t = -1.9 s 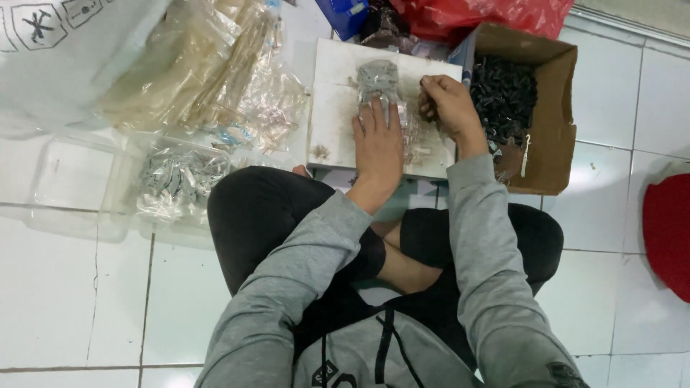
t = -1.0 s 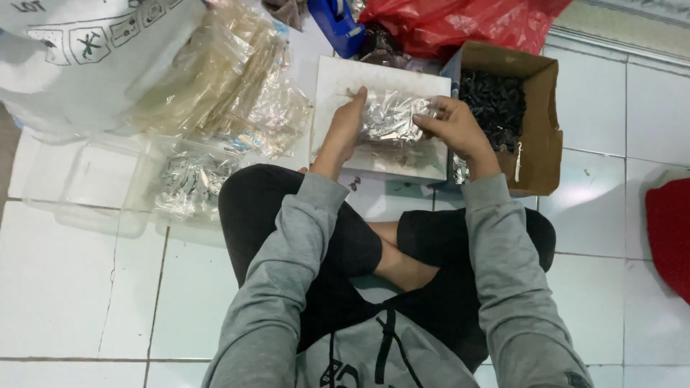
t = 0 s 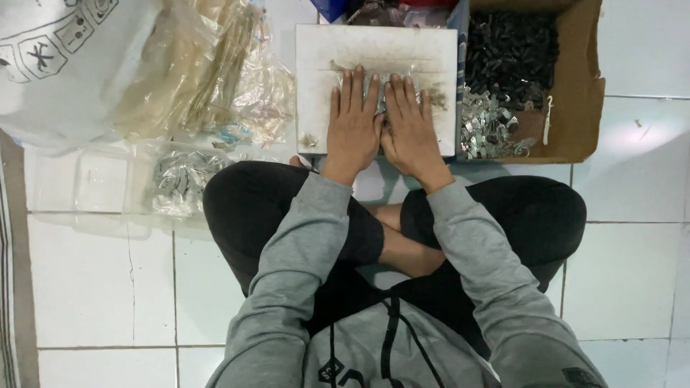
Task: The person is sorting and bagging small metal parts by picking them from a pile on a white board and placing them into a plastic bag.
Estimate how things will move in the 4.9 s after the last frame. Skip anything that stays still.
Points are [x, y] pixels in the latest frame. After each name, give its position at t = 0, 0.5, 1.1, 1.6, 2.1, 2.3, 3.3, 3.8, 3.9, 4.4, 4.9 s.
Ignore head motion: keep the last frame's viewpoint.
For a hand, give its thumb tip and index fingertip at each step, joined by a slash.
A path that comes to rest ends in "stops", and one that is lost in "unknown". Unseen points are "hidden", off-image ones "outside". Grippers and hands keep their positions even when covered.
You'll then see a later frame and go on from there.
clear plastic bag filled with metal parts: [379, 93] [382, 90] [363, 105] [181, 141] [129, 191] [136, 184] [173, 208] stops
left hand: [383, 116]/[374, 75] [386, 113]/[370, 72] [343, 95]/[338, 89] [183, 141]/[136, 119] [188, 179]/[158, 157] [203, 183]/[185, 160] [259, 137]/[252, 114] [470, 153]/[471, 149] [460, 143]/[457, 144] [449, 146]/[444, 148] [469, 148]/[461, 148]
right hand: [380, 122]/[389, 85] [392, 127]/[403, 75] [397, 85]/[402, 82] [241, 105]/[235, 82] [158, 166]/[164, 157] [150, 170]/[194, 160] [358, 189]/[358, 161] [469, 169]/[478, 161] [476, 160]/[474, 153] [454, 154]/[447, 149] [475, 157]/[463, 144]

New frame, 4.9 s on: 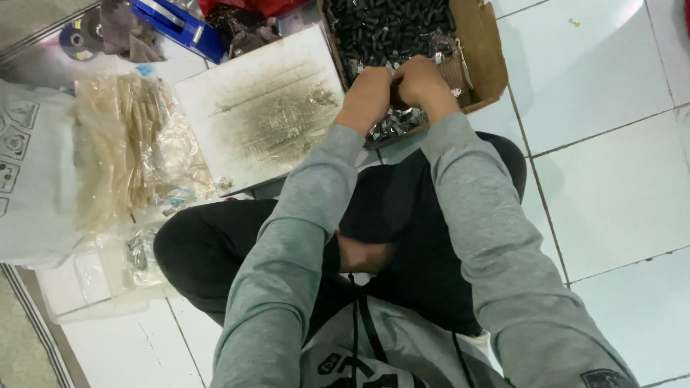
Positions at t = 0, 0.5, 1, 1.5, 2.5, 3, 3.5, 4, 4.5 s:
bunch of small silver metal clips: [395, 86] [297, 102] [256, 121] [264, 120] [272, 120] stops
left hand: [387, 86]/[384, 88] [281, 114]/[281, 110] [217, 143]/[209, 118] [236, 136]/[235, 134] [386, 83]/[385, 88] [386, 90]/[385, 95] [368, 89]/[367, 86] [249, 123]/[250, 119] [238, 139]/[226, 128]
right hand: [411, 90]/[395, 81] [292, 114]/[290, 107] [257, 114]/[243, 98] [263, 125]/[251, 108] [395, 84]/[393, 86] [409, 105]/[406, 100] [392, 95]/[385, 84] [266, 121]/[265, 116] [267, 116]/[252, 103]

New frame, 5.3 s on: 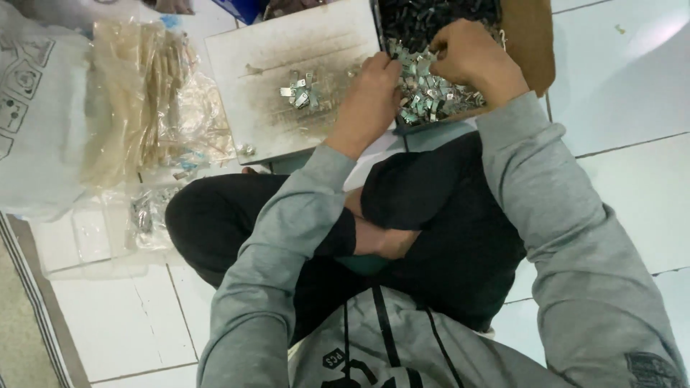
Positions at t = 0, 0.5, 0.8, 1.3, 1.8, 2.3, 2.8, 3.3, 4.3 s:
bunch of small silver metal clips: [301, 92] [301, 92] [301, 92] [301, 92] [309, 93] [318, 94] [333, 98] [304, 92] [304, 92]
left hand: [393, 92]/[399, 75] [431, 72]/[428, 78] [430, 72]/[427, 77] [439, 60]/[436, 55] [300, 108]/[293, 85] [292, 128]/[278, 111] [318, 106]/[309, 78] [420, 74]/[425, 84] [424, 73]/[428, 86]
right hand: [441, 68]/[437, 48] [454, 80]/[453, 76] [449, 78]/[449, 77] [454, 72]/[443, 56] [312, 103]/[307, 99] [320, 124]/[310, 90] [398, 66]/[398, 43] [448, 73]/[448, 76] [453, 78]/[448, 73]

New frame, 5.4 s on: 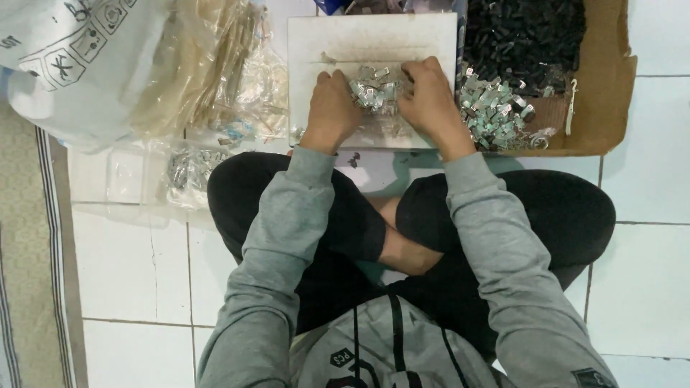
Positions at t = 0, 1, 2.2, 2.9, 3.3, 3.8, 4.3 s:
bunch of small silver metal clips: [376, 89] [365, 115] stops
small clear zip bag with red strip: hidden hidden [366, 75] [374, 70] [376, 67] [378, 81] [378, 85]
left hand: [354, 105]/[344, 90] [286, 63]/[284, 55] [347, 71]/[347, 75] [370, 86]/[369, 80] [372, 89]/[377, 82] [380, 86]/[373, 96] [374, 97]/[367, 101]
right hand: [406, 95]/[404, 68] [405, 81]/[398, 65] [377, 79]/[374, 88] [374, 92]/[376, 96] [383, 89]/[381, 86] [380, 98]/[375, 99] [377, 111]/[380, 70]

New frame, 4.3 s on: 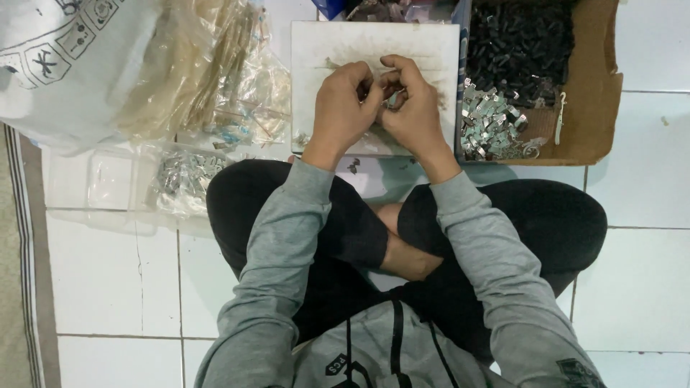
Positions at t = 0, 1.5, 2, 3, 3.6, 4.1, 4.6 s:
bunch of small silver metal clips: [375, 109] [375, 109] [373, 97] [388, 97] [390, 112] [390, 112] [382, 100]
small clear zip bag with red strip: [379, 78] [371, 88] [354, 86] [367, 81] [381, 94] [363, 72] [352, 76]
left hand: [375, 90]/[368, 93] [379, 107]/[377, 74] [352, 105]/[352, 72] [364, 99]/[366, 63] [381, 115]/[387, 79] [380, 87]/[369, 57] [363, 89]/[352, 58]
right hand: [376, 105]/[382, 62] [389, 88]/[386, 85] [373, 121]/[379, 72] [395, 86]/[395, 77] [395, 98]/[398, 87] [414, 72]/[408, 61] [387, 119]/[385, 88]

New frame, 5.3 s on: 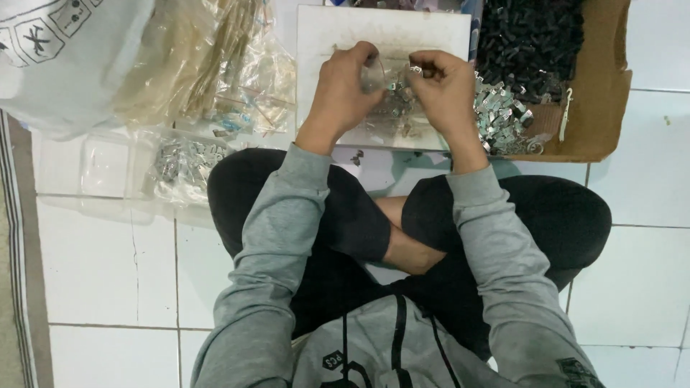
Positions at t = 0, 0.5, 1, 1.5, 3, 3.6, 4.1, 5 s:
bunch of small silver metal clips: [398, 99] [398, 99] [378, 83] [380, 98] [400, 99] [403, 96] stops
small clear zip bag with red strip: [373, 75] [377, 75] [351, 60] [366, 70] [380, 71] [375, 74] [374, 65] [379, 73]
left hand: [378, 94]/[375, 58] [384, 91]/[381, 56] [364, 73]/[348, 39] [376, 81]/[365, 54] [385, 87]/[380, 53] [379, 89]/[379, 53] [384, 75]/[372, 46] [383, 85]/[379, 52]
right hand: [408, 76]/[411, 57] [391, 76]/[404, 50] [365, 92]/[374, 45] [383, 89]/[379, 78] [410, 62]/[413, 49] [389, 72]/[392, 60] [408, 119]/[414, 70] [422, 77]/[419, 63]

